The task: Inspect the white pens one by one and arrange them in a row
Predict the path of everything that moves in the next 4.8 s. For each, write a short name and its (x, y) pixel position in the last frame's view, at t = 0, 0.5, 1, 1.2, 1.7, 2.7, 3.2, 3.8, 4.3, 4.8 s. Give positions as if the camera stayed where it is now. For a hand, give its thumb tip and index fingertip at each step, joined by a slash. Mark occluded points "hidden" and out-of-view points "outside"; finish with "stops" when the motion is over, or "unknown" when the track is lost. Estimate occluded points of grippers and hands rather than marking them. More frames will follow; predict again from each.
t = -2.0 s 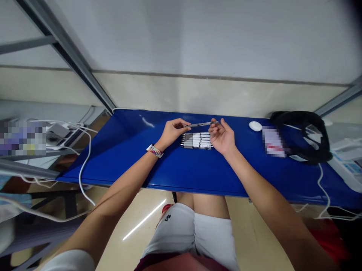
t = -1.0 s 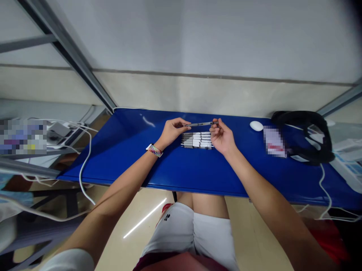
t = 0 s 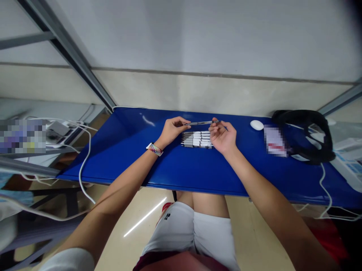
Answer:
dark gray pen: (201, 123) (201, 124) (198, 123) (198, 124) (198, 129) (198, 133) stops
dark gray pen: (196, 148) (196, 148) (196, 148) (196, 148) (196, 148) (196, 148) (196, 148) (196, 148) (192, 150) (191, 155)
left hand: (192, 127)/(190, 124) (192, 127)/(190, 124) (190, 126)/(188, 124) (189, 127)/(189, 124) (187, 130)/(190, 130) (189, 128)/(192, 125) (193, 127)/(196, 131) (188, 126)/(191, 130) (184, 123)/(188, 126) (183, 121)/(187, 124)
right hand: (220, 122)/(217, 119) (219, 122)/(217, 120) (212, 123)/(211, 119) (208, 125)/(208, 123) (211, 130)/(205, 129) (210, 130)/(204, 124) (203, 133)/(198, 128) (205, 130)/(201, 129) (194, 150)/(192, 153) (194, 157)/(193, 159)

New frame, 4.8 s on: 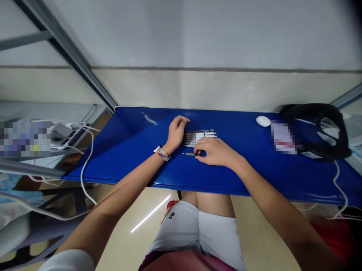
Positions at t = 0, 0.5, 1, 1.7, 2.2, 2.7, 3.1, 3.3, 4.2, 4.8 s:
dark gray pen: (196, 154) (203, 131) (202, 124) (202, 123) (201, 124) (203, 124) (204, 123) (205, 122) (208, 118) (205, 123)
left hand: (185, 119)/(189, 122) (201, 128)/(200, 131) (194, 125)/(194, 122) (195, 124)/(194, 122) (192, 118)/(191, 123) (193, 120)/(189, 129) (192, 120)/(191, 130) (193, 123)/(191, 123) (188, 120)/(189, 118) (192, 123)/(192, 122)
right hand: (198, 155)/(197, 157) (204, 131)/(204, 131) (215, 121)/(215, 121) (215, 121)/(216, 121) (212, 125)/(214, 123) (216, 123)/(218, 121) (216, 122)/(218, 121) (219, 122)/(221, 120) (230, 117)/(233, 118) (221, 121)/(223, 120)

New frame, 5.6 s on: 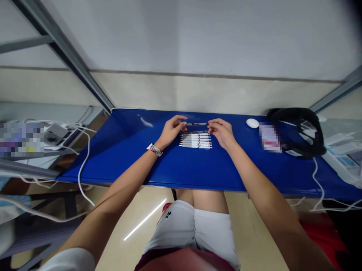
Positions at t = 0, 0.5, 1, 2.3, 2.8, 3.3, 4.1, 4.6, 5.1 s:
right hand: (210, 124)/(210, 123) (209, 124)/(210, 123) (211, 124)/(211, 123) (215, 119)/(213, 119) (216, 118)/(214, 119) (216, 119)/(214, 119) (215, 116)/(210, 115) stops

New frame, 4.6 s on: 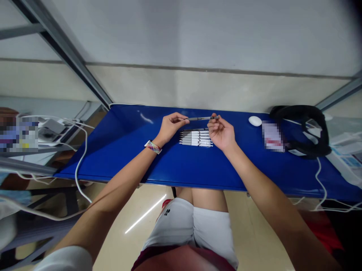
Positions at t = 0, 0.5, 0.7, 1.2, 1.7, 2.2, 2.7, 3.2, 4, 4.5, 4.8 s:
dark gray pen: (201, 118) (202, 118) (202, 118) (202, 118) (202, 119) (202, 119) (197, 121) (196, 127) stops
left hand: (190, 122)/(187, 119) (190, 122)/(188, 120) (190, 122)/(188, 120) (191, 122)/(188, 120) (191, 122)/(188, 120) (192, 123)/(189, 121) (188, 123)/(187, 122) (185, 127)/(188, 128) (188, 123)/(191, 122) (189, 121)/(193, 125) (187, 121)/(191, 126)
right hand: (216, 114)/(215, 114) (217, 113)/(214, 113) (218, 113)/(214, 113) (219, 116)/(217, 114) (219, 117)/(218, 115) (221, 115)/(218, 114) (210, 123)/(207, 120) (214, 128)/(206, 127) (209, 128)/(202, 121) (204, 128)/(199, 125) (204, 129)/(197, 126)

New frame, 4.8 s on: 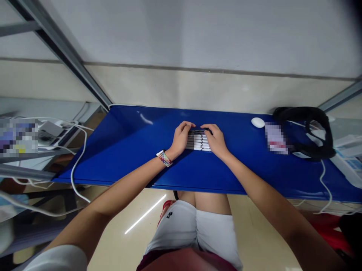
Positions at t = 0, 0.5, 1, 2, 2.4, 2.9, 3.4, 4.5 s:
white pen: (197, 149) (197, 149) (197, 149) (194, 157) (196, 140) (200, 125) (197, 124) (199, 118)
left hand: (190, 123)/(194, 128) (191, 124)/(195, 129) (190, 125)/(193, 129) (182, 118)/(185, 123) (189, 117)/(193, 125) (194, 123)/(194, 124) (187, 116)/(186, 126) (186, 118)/(186, 117)
right hand: (206, 131)/(200, 128) (205, 132)/(199, 131) (205, 132)/(200, 132) (191, 159)/(195, 160) (195, 142)/(196, 142) (211, 122)/(208, 126) (207, 125)/(207, 123) (218, 117)/(217, 118)

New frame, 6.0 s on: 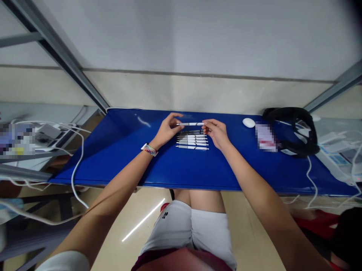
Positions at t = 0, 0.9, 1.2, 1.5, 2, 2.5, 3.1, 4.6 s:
white pen: (191, 124) (198, 120) (197, 120) (197, 120) (198, 120) (197, 121) (192, 127) (191, 131)
left hand: (185, 125)/(184, 119) (184, 122)/(184, 122) (185, 123)/(184, 120) (185, 123)/(184, 120) (186, 124)/(185, 121) (186, 124)/(185, 121) (182, 127)/(184, 126) (182, 129)/(190, 128)
right hand: (204, 122)/(203, 122) (212, 117)/(205, 116) (212, 116)/(208, 115) (212, 116)/(209, 115) (212, 114)/(209, 117) (214, 113)/(209, 117) (201, 127)/(197, 127) (199, 128)/(195, 127)

